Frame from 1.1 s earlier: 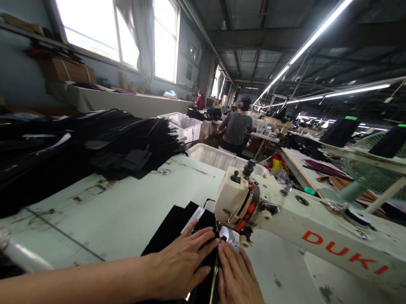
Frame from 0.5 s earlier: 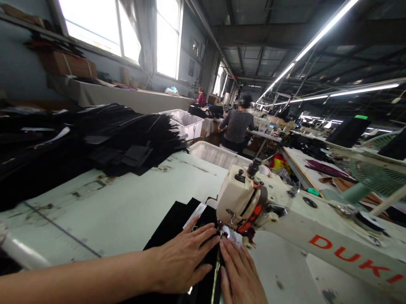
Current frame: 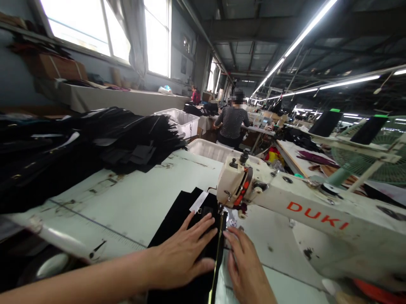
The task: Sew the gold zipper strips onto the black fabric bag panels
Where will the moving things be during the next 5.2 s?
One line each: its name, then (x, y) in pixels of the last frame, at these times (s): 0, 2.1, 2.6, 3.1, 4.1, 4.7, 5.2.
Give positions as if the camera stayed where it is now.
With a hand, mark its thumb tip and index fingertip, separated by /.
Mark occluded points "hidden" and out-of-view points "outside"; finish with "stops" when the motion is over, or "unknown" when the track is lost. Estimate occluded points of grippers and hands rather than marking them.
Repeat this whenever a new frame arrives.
black fabric panel with white label: (187, 241) (183, 249) (184, 235) (188, 217) (190, 230) (193, 233) (189, 230)
gold zipper strip: (218, 249) (217, 258) (216, 240) (218, 225) (219, 246) (219, 253) (217, 246)
left hand: (210, 274)/(222, 236) outside/(220, 291) unknown

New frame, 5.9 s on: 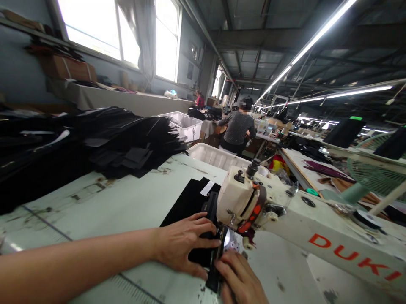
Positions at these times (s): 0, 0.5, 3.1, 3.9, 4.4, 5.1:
black fabric panel with white label: (193, 220) (195, 214) (248, 286) (255, 289) (254, 282) (256, 281)
gold zipper strip: (221, 241) (222, 235) (211, 280) (214, 283) (215, 282) (216, 277)
left hand: (205, 288)/(225, 250) (206, 278)/(223, 250) unknown
right hand: (231, 278)/(214, 266) (230, 274)/(216, 254) (214, 291)/(207, 267) (221, 274)/(214, 253) (223, 265)/(218, 244) (222, 278)/(217, 262)

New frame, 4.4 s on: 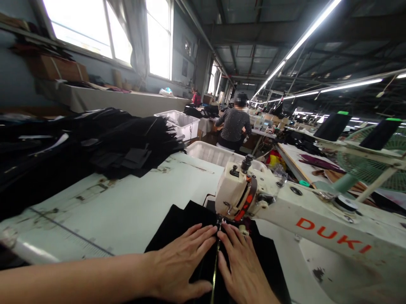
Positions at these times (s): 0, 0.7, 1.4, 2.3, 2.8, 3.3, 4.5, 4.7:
black fabric panel with white label: (251, 263) (252, 262) (251, 262) (250, 263) (250, 255) (249, 253) outside outside
gold zipper strip: (216, 266) (217, 261) (216, 262) (216, 261) (217, 254) (217, 254) (215, 289) (215, 285)
plain black fabric panel: (183, 247) (181, 247) (180, 248) (180, 247) (186, 240) (186, 239) (172, 266) (172, 264)
left hand: (204, 296)/(220, 241) (203, 303)/(218, 245) (210, 303)/(220, 244) outside/(221, 246) (214, 288)/(222, 231) (216, 283)/(222, 229) outside/(208, 303) outside
right hand: (223, 251)/(217, 234) (222, 261)/(217, 249) (222, 262)/(218, 249) (221, 265)/(218, 245) (223, 250)/(219, 233) (224, 252)/(220, 233) outside outside

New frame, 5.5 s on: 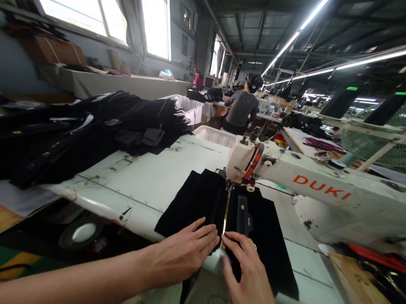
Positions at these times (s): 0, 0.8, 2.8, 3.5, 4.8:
black fabric panel with white label: (257, 236) (257, 238) (252, 202) stops
gold zipper strip: (225, 220) (226, 219) (227, 192) stops
plain black fabric panel: (193, 209) (194, 210) (202, 184) (206, 177) hidden
left hand: (210, 256)/(223, 242) (204, 256)/(222, 244) (214, 222)/(229, 203) (220, 195)/(224, 196) unknown
right hand: (228, 254)/(221, 239) (223, 247)/(221, 243) (228, 209)/(222, 209) (230, 200)/(225, 199) (232, 200)/(228, 195)

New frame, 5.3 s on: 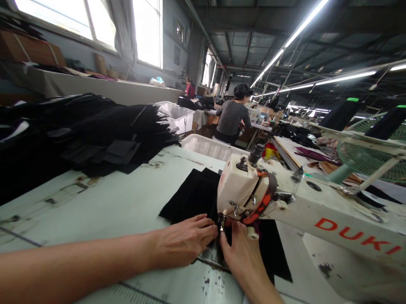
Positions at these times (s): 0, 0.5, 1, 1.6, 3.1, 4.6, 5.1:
black fabric panel with white label: (257, 238) (256, 237) (257, 235) (258, 236) (258, 227) (162, 250) outside
gold zipper strip: (221, 225) hidden hidden hidden hidden (143, 296) outside
plain black fabric panel: (193, 203) (192, 204) (192, 203) (191, 202) (195, 198) outside outside
left hand: (208, 245)/(219, 243) (208, 247)/(220, 247) (210, 246)/(223, 239) (209, 237)/(221, 235) (215, 250)/(221, 231) outside outside
right hand: (226, 231)/(226, 220) (229, 221)/(226, 223) (232, 239)/(221, 232) (225, 232)/(222, 234) (232, 228)/(226, 227) outside/(203, 303) outside

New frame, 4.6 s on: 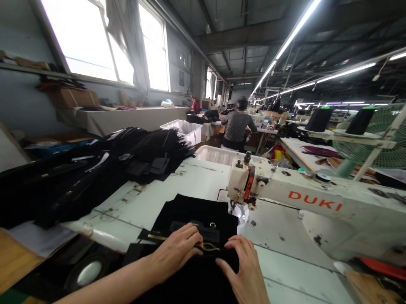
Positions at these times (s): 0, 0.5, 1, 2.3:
black fabric panel with white label: (197, 221) (193, 242) (191, 256) (193, 268)
gold zipper strip: (190, 244) (189, 266) (186, 281) (191, 290)
plain black fabric panel: (187, 279) (194, 300) outside outside
left hand: (199, 249)/(201, 251) (191, 261)/(198, 264) (196, 289)/(206, 288) (201, 291)/(207, 279)
right hand: (222, 257)/(225, 249) (232, 284)/(236, 271) (207, 292)/(209, 283) (216, 292)/(218, 291)

